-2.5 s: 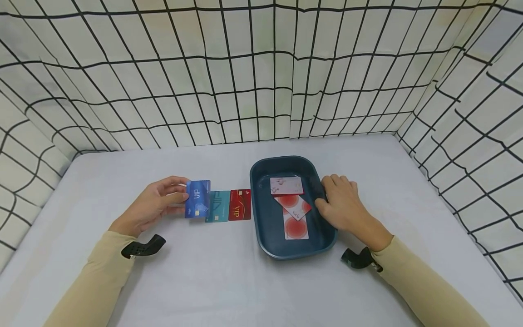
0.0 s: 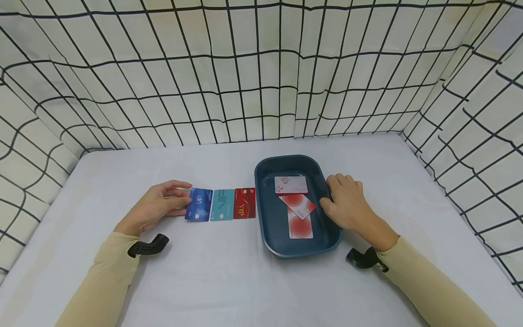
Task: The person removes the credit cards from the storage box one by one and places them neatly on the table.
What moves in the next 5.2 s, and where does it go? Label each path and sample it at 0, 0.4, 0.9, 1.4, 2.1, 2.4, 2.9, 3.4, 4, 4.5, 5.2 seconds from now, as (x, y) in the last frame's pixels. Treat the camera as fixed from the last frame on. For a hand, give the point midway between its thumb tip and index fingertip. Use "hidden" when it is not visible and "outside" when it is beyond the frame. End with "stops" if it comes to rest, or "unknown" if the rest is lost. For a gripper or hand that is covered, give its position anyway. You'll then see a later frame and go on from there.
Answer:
left hand: (183, 194) (184, 194) (184, 194) (183, 194) (183, 193) (182, 192) (184, 196) (191, 196) (210, 191) (229, 190) (255, 184)

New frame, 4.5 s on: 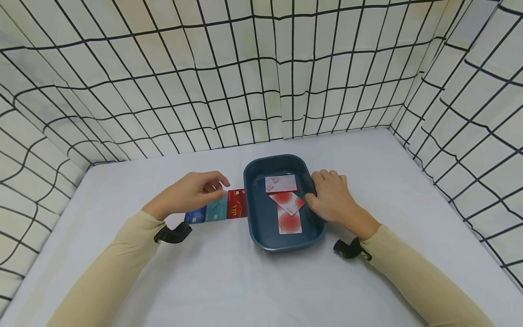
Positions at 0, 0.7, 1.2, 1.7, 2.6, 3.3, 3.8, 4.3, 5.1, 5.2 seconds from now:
pale pink floral card: (280, 183) (280, 183) (280, 183) (280, 183) (284, 184) (288, 187) (290, 189) (289, 190) stops
left hand: (218, 191) (241, 184) (258, 174) (269, 176) (277, 178) (281, 184) (282, 186) stops

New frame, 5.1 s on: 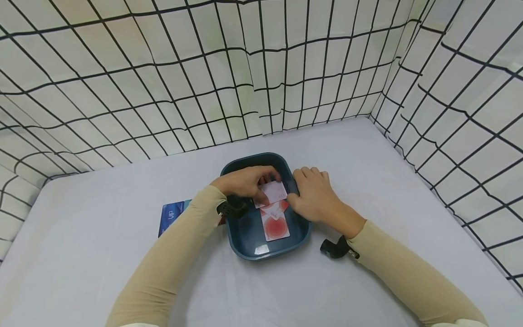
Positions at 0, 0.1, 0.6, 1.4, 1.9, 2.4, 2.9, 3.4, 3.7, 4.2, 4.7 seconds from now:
left hand: (264, 191) (265, 190) (266, 187) (265, 187) (264, 187) (264, 186) (264, 185) (264, 185) (264, 181) (260, 177) (253, 174)

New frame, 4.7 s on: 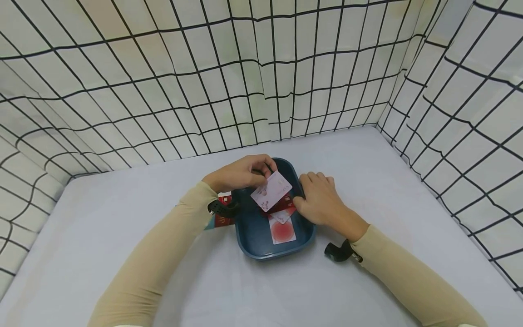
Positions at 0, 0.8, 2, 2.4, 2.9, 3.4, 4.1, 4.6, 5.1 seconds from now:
pale pink floral card: (271, 191) (259, 192) (234, 201) (226, 202) (219, 205) (210, 208) (193, 215) (178, 215) (168, 210)
left hand: (262, 177) (249, 177) (225, 187) (215, 188) (206, 191) (196, 195) (179, 202) (163, 204) (151, 200)

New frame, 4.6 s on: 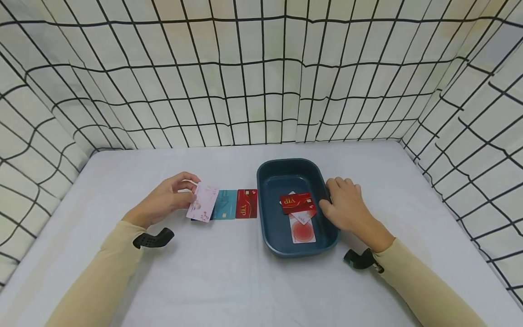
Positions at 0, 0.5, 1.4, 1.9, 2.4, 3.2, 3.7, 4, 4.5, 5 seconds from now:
pale pink floral card: (203, 203) (191, 196) (187, 201) (184, 202) (181, 201) (182, 202) stops
left hand: (190, 190) (177, 185) (174, 189) (171, 191) (168, 191) (170, 192) (169, 192) (170, 193) (168, 191) (177, 183)

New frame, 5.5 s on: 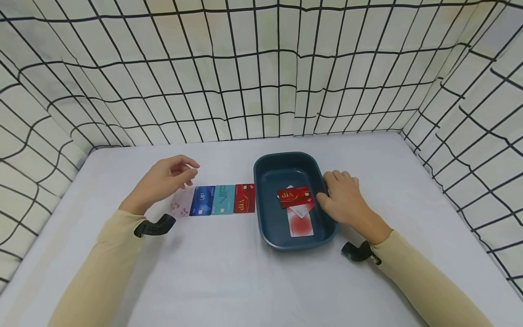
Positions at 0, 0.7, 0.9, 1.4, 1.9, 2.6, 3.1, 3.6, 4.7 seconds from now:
left hand: (189, 170) (234, 169) (248, 170) (276, 167) (291, 172) (294, 184) (292, 187) (293, 192) (296, 198)

